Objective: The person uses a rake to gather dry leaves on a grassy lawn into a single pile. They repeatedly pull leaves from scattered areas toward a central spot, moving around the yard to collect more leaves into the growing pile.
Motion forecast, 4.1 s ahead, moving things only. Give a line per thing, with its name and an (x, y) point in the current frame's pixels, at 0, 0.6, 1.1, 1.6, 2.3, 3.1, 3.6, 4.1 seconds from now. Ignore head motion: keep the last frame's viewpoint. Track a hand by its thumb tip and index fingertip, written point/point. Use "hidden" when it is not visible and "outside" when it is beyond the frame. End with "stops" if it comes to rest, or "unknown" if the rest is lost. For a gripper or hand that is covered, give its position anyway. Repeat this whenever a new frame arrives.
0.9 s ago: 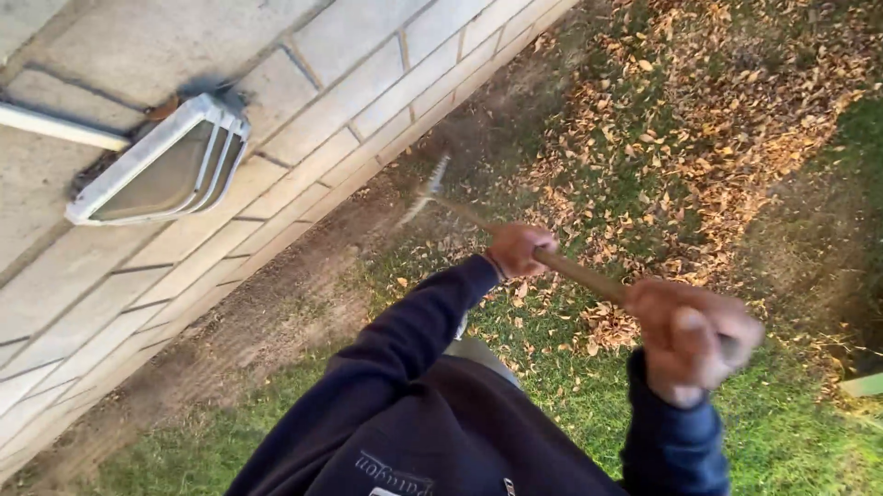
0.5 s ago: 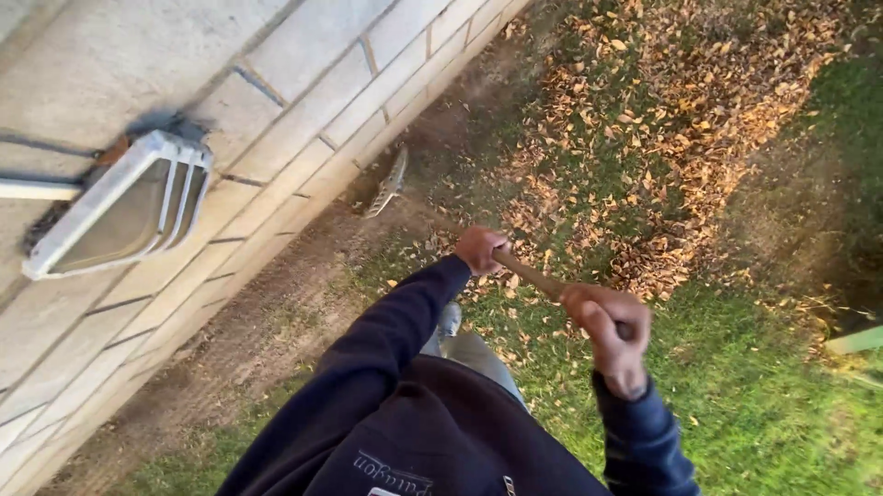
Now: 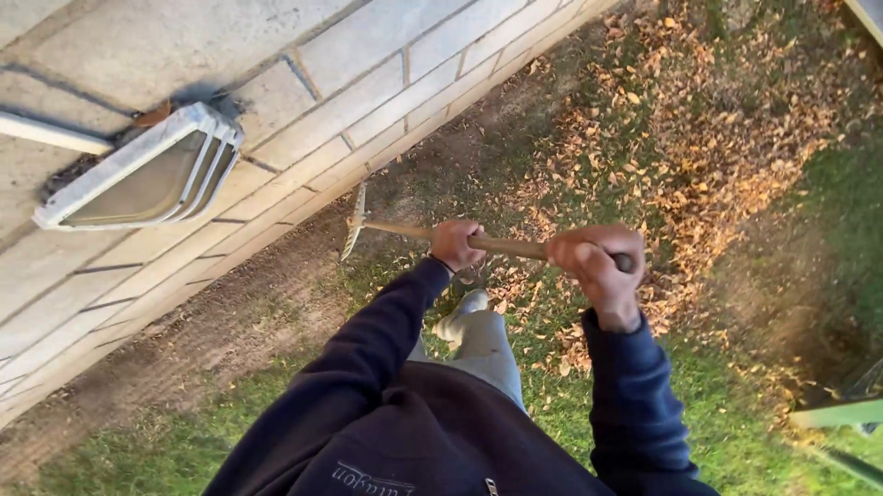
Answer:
wooden-handled rake: (483, 244) (603, 178) (566, 178) (676, 208) (619, 246) (503, 289) (592, 305) (684, 279)
left hand: (483, 231)/(473, 243) (584, 198)/(580, 191) (547, 191)/(541, 188) (658, 212)/(643, 219) (595, 246)/(588, 249) (497, 279)/(492, 275) (569, 296)/(559, 281) (645, 272)/(636, 277)
right hand: (580, 255)/(591, 282) (743, 164)/(752, 202) (698, 151)/(703, 177) (854, 234)/(853, 259) (760, 278)/(785, 301) (587, 320)/(589, 342) (724, 385)/(706, 399) (838, 334)/(858, 373)

